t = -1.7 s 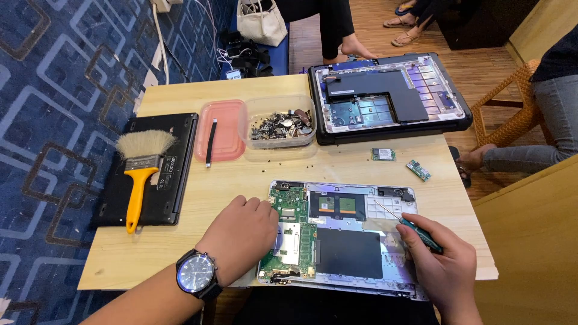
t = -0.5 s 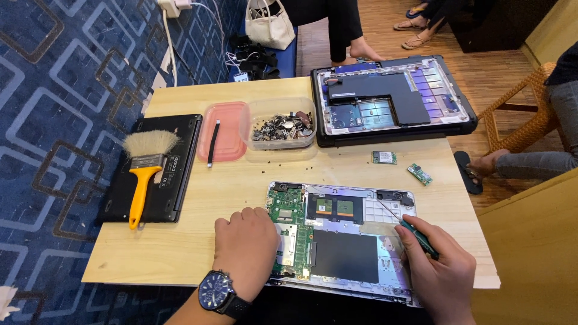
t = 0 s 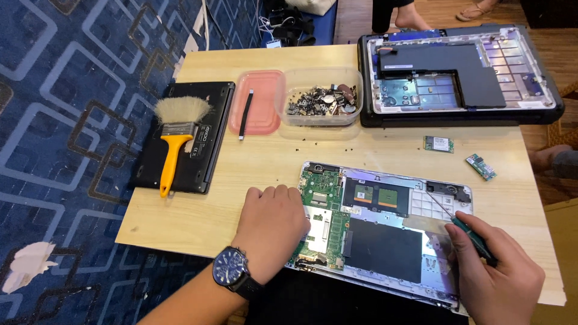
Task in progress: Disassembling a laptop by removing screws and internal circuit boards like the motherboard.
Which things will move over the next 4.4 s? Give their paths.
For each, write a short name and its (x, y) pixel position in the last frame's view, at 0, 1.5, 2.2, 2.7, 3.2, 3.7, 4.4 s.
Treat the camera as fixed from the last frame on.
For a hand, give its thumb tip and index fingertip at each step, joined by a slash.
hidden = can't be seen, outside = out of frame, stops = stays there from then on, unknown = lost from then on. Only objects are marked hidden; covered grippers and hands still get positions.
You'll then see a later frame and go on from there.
teal precision screwdriver with red cap: (462, 227) (467, 231) (466, 232) (467, 232) (466, 230) (467, 229) (358, 219)
left hand: (289, 212)/(288, 214) (304, 208)/(296, 203) (328, 193)/(317, 173) (317, 214)/(320, 192) (315, 216)/(322, 198) (316, 215)/(322, 205) (317, 266)/(302, 196)
right hand: (454, 225)/(462, 217) (457, 228)/(465, 217) (456, 230)/(464, 219) (457, 229)/(465, 218) (457, 228)/(465, 219) (460, 227)/(465, 218) (333, 204)/(321, 190)

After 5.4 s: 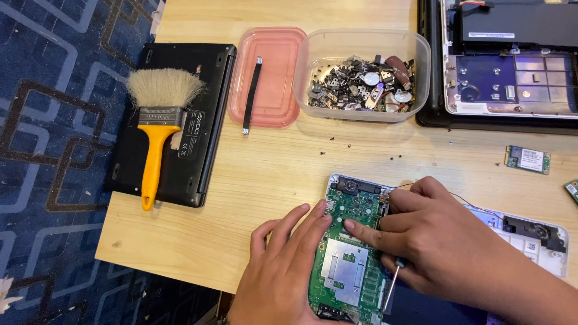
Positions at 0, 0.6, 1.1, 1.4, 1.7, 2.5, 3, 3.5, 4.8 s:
teal precision screwdriver with red cap: (396, 273) (395, 269) (437, 245) (453, 227) (436, 242) outside outside outside outside
left hand: outside/(331, 219) outside/(332, 214) outside/(352, 214) outside/(353, 227) (371, 319)/(350, 225) outside/(359, 229) outside/(360, 229) outside/(356, 228) outside/(356, 228)
right hand: (378, 258)/(342, 225) (373, 251)/(341, 224) (403, 215)/(371, 193) (423, 186)/(391, 177) (411, 212)/(385, 184) outside/(541, 281) outside/(557, 286) outside/(554, 295) (572, 315)/(537, 291)

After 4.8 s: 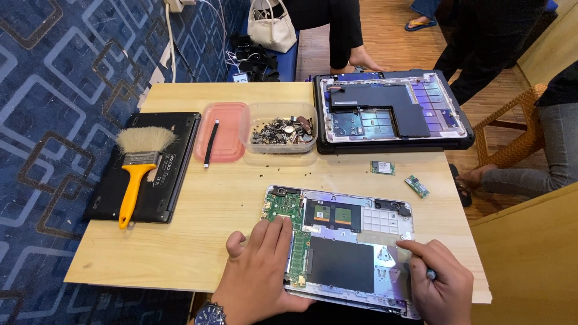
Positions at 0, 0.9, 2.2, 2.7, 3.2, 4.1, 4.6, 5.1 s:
teal precision screwdriver with red cap: (431, 274) (429, 276) (427, 274) (433, 274) (450, 248) (445, 225) (437, 227) (435, 230)
left hand: (316, 307)/(285, 222) (316, 309)/(286, 218) (323, 304)/(284, 222) (320, 309)/(289, 220) (314, 317)/(287, 219) (288, 291)/(269, 220) (288, 282)/(285, 279) (290, 276)/(283, 265)
right hand: (417, 254)/(399, 245) (416, 253)/(398, 245) (415, 253)/(398, 244) (419, 256)/(400, 245) (436, 264)/(448, 243) (445, 240)/(453, 231) (445, 239)/(448, 231) (441, 241)/(444, 232)

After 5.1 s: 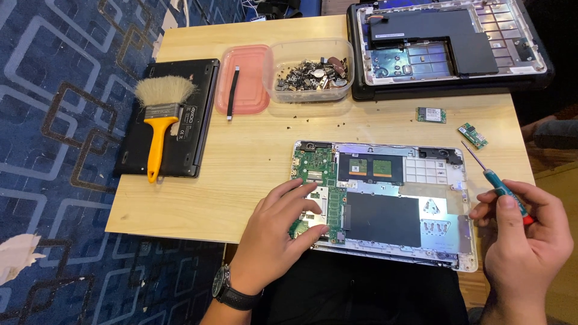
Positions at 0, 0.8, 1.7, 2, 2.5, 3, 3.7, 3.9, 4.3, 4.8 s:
teal precision screwdriver with red cap: (497, 182) (488, 186) (475, 189) (474, 190) (476, 189) (510, 259) (377, 224) (374, 220) (356, 220) (359, 213)
left hand: (326, 228)/(318, 217) (318, 245)/(323, 227) (322, 237)/(329, 228) (320, 239)/(327, 230) (307, 246)/(296, 199) (310, 257)/(291, 180) (307, 257)/(284, 184) (308, 256)/(284, 182) (314, 254)/(295, 185) (312, 255)/(294, 189)
right hand: (505, 195)/(508, 185) (497, 198)/(501, 187) (487, 201)/(489, 190) (487, 201)/(486, 191) (489, 202)/(492, 191) (520, 248)/(495, 236) (349, 219)/(353, 228) (346, 220)/(356, 216) (337, 217)/(349, 212) (349, 231)/(344, 207)

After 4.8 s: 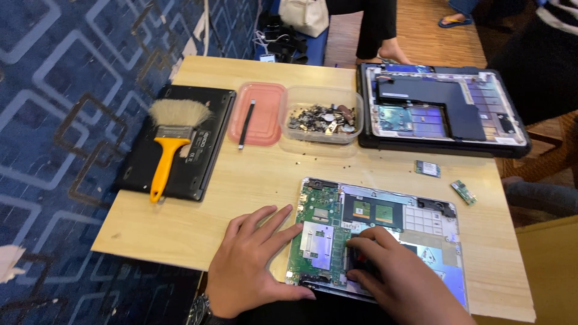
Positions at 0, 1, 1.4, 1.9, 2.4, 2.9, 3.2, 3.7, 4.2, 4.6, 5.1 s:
teal precision screwdriver with red cap: (359, 256) (351, 266) hidden hidden hidden hidden hidden hidden (344, 270) stops
left hand: (315, 297)/(302, 227) (315, 296)/(297, 210) (314, 296)/(296, 210) (315, 296)/(295, 208) (312, 296)/(292, 209) (312, 295)/(294, 216) (311, 294)/(294, 216) (310, 294)/(301, 216) stops
right hand: (349, 274)/(345, 249) (334, 300)/(341, 244) (334, 292)/(339, 246) (340, 291)/(338, 245) (338, 290)/(339, 259) (334, 285)/(341, 262) (338, 284)/(348, 269) (339, 287)/(347, 266) (339, 286)/(349, 268) (339, 287)/(351, 269) (340, 290)/(354, 271)

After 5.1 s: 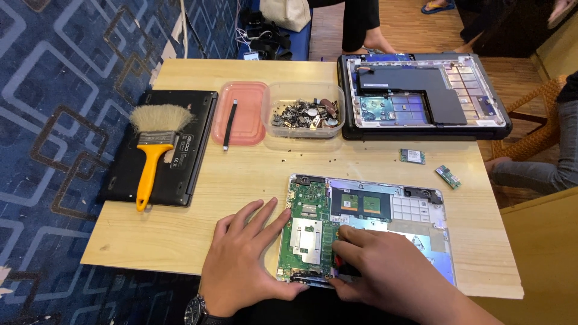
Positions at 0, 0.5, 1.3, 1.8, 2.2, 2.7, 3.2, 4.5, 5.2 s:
teal precision screwdriver with red cap: (338, 260) (336, 261) (340, 261) (348, 260) (351, 263) (348, 265) (344, 265) (356, 251) (394, 232)
left hand: (304, 288)/(290, 211) (302, 288)/(289, 213) (305, 287)/(287, 212) (305, 287)/(282, 212) (304, 288)/(281, 212) (303, 287)/(288, 213) (304, 283)/(293, 225) (301, 286)/(289, 232) (306, 281)/(290, 232)
right hand: (333, 281)/(345, 261) (331, 282)/(347, 262) (329, 277)/(334, 251) (332, 286)/(337, 247) (336, 287)/(335, 247) (337, 287)/(335, 250) (335, 281)/(334, 250) (338, 241)/(338, 230) (395, 247)/(398, 224)

